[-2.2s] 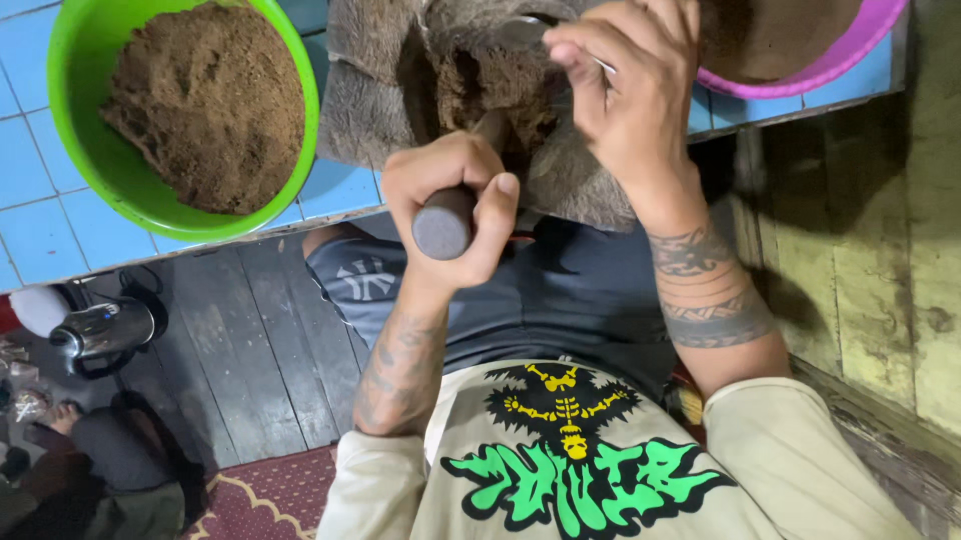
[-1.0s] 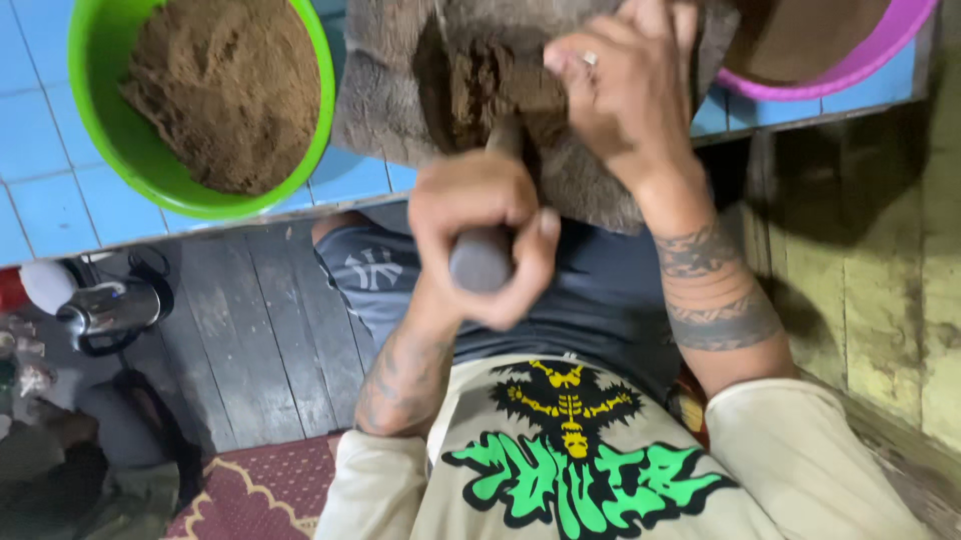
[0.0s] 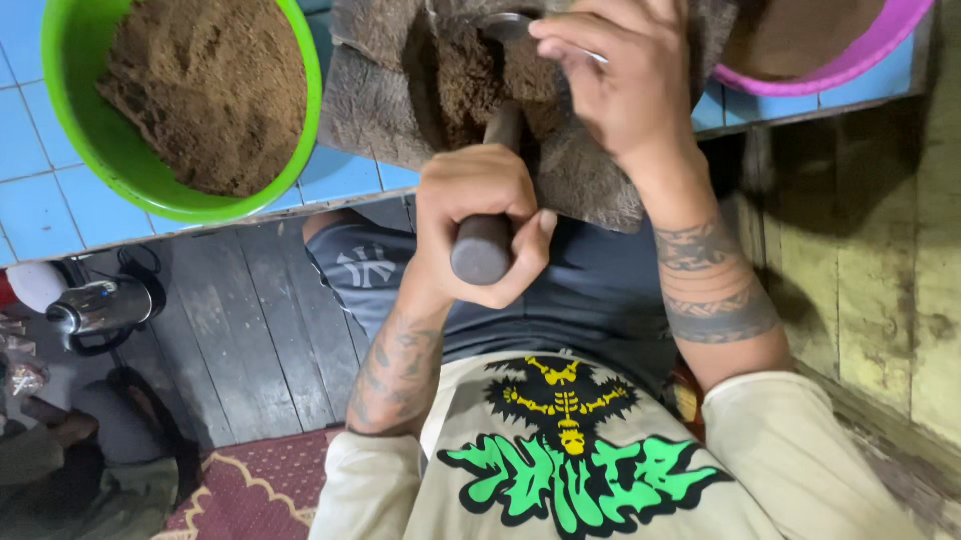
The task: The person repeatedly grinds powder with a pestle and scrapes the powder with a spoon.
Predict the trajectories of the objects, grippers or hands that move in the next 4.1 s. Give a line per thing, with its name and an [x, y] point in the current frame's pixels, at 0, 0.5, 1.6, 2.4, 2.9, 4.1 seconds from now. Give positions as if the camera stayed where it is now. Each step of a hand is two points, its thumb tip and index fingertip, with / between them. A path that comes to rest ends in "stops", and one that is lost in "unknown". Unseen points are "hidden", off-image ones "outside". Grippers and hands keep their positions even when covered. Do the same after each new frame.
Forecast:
dark wooden pestle: [497, 162] [478, 155] [497, 167] [476, 234] [469, 240] [472, 174]
metal spoon: [538, 33] [528, 46] [549, 38] [536, 83] [541, 76] [540, 57]
left hand: [553, 217]/[508, 245] [523, 191]/[479, 222] [548, 215]/[508, 245] [547, 293]/[496, 327] [548, 305]/[493, 342] [508, 232]/[476, 270]
right hand: [548, 42]/[535, 47] [537, 61]/[522, 49] [547, 42]/[535, 45] [529, 66]/[533, 78] [543, 50]/[551, 68] [546, 63]/[541, 51]

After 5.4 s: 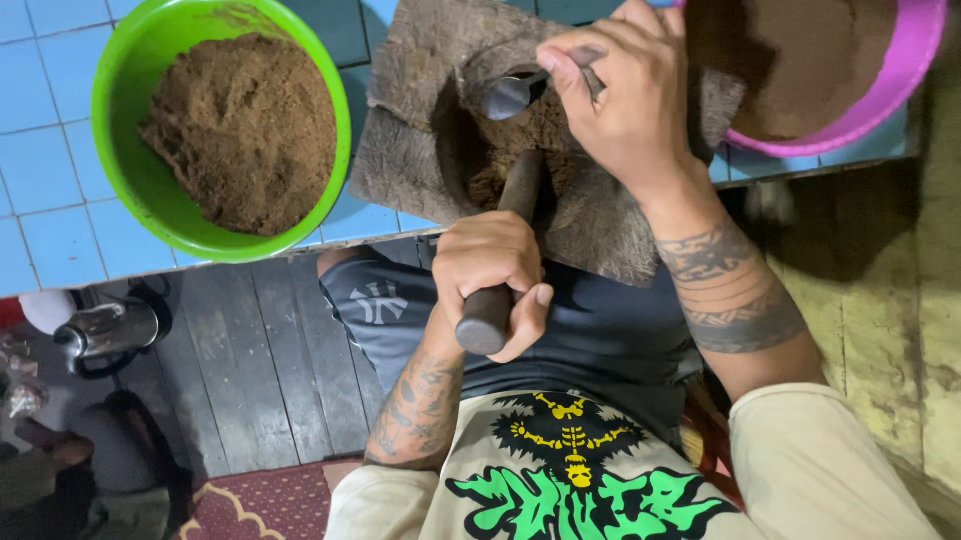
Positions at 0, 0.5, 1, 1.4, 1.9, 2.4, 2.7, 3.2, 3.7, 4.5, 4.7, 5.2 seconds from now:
metal spoon: [542, 78] [532, 87] [569, 74] [564, 76] [562, 78] [581, 63] [582, 78] [570, 78] [561, 76] [572, 63] [579, 69] [593, 87]
left hand: [550, 282]/[520, 303] [551, 286]/[521, 306] [549, 288]/[520, 309] [548, 285]/[515, 307] [544, 290]/[517, 311] [545, 288]/[517, 309] [547, 284]/[516, 305] [546, 288]/[515, 309] [542, 291]/[516, 311] [545, 282]/[516, 304] [518, 275]/[489, 298] [514, 274]/[485, 300]
right hand: [543, 54]/[547, 64] [537, 68]/[540, 78] [584, 41]/[580, 54] [581, 43]/[591, 59] [579, 46]/[586, 62] [597, 30]/[609, 38] [603, 27]/[610, 42] [583, 42]/[585, 47] [575, 45]/[593, 49] [594, 30]/[602, 38] [595, 33]/[598, 41] [608, 61]/[601, 57]

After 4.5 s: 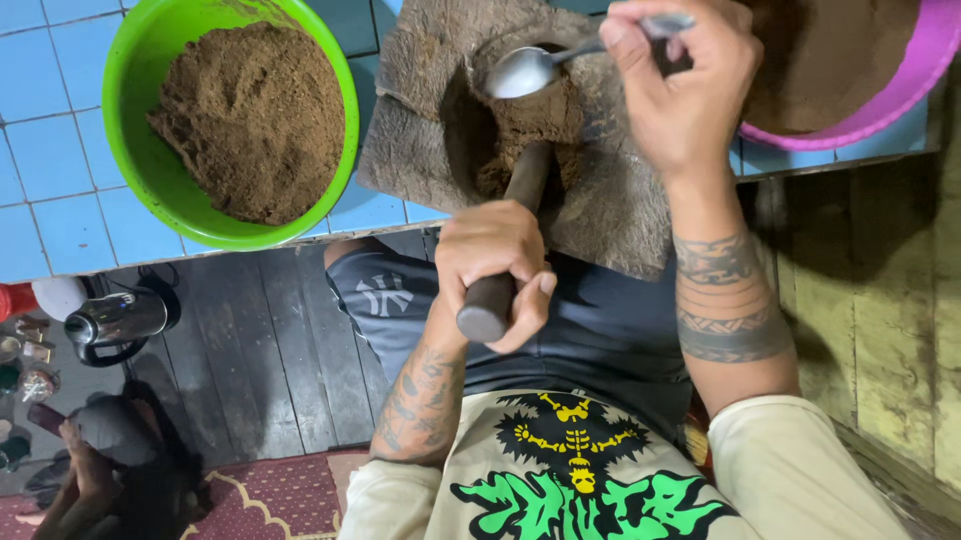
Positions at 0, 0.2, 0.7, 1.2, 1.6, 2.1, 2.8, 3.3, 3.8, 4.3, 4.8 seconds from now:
dark wooden pestle: [515, 219] [504, 216] [506, 221] [508, 228] [510, 236] [511, 229] [500, 268] [481, 286] [483, 302] stops
metal spoon: [586, 50] [592, 56] [607, 74] [581, 87] [598, 72] [597, 74] [567, 123] [573, 129] [572, 115] [567, 131] [568, 121]
left hand: [553, 273]/[523, 294] [526, 264]/[496, 288] [523, 263]/[492, 290] [536, 267]/[493, 295] [542, 269]/[502, 303] [562, 281]/[512, 305] [554, 335]/[504, 359] [513, 357]/[465, 370] [552, 390]/[497, 409] [540, 385]/[504, 406] [547, 393]/[494, 420]
right hand: [609, 15]/[617, 24] [609, 18]/[612, 27] [622, 47]/[616, 43] [579, 86]/[584, 79] [596, 90]/[583, 90] [598, 96]/[589, 88] [566, 110]/[571, 121] [579, 112]/[571, 122] [573, 94]/[577, 112] [566, 111]/[574, 126] [563, 105]/[570, 112]

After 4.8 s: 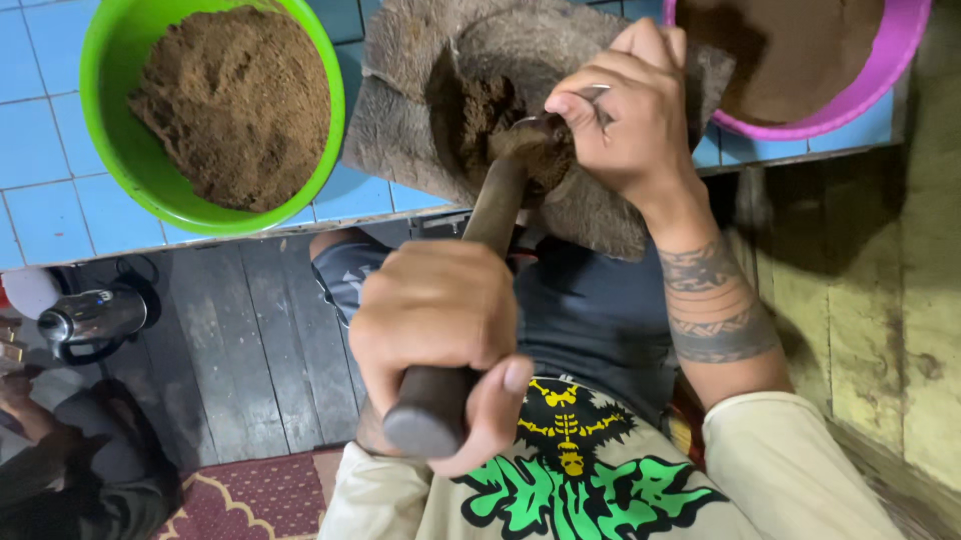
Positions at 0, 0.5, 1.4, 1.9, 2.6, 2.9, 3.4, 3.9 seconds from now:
dark wooden pestle: [479, 262] [487, 261] [463, 207] [500, 208] [463, 211] [495, 201] [486, 206] [477, 209]
metal spoon: [554, 111] [551, 116] [551, 104] [556, 96] [559, 110] [577, 68] [542, 102] [552, 82]
left hand: [533, 339]/[484, 377] [538, 332]/[484, 362] [491, 221]/[459, 268] [556, 262]/[516, 288] [471, 220]/[457, 270] [532, 214]/[500, 254] [510, 234]/[478, 265] [510, 237]/[479, 270]
right hand: [549, 95]/[557, 104] [544, 112]/[545, 114] [553, 91]/[560, 95] [550, 86]/[556, 95] [560, 93]/[563, 109] [572, 87]/[566, 76] [547, 118]/[538, 105] [554, 70]/[560, 69]

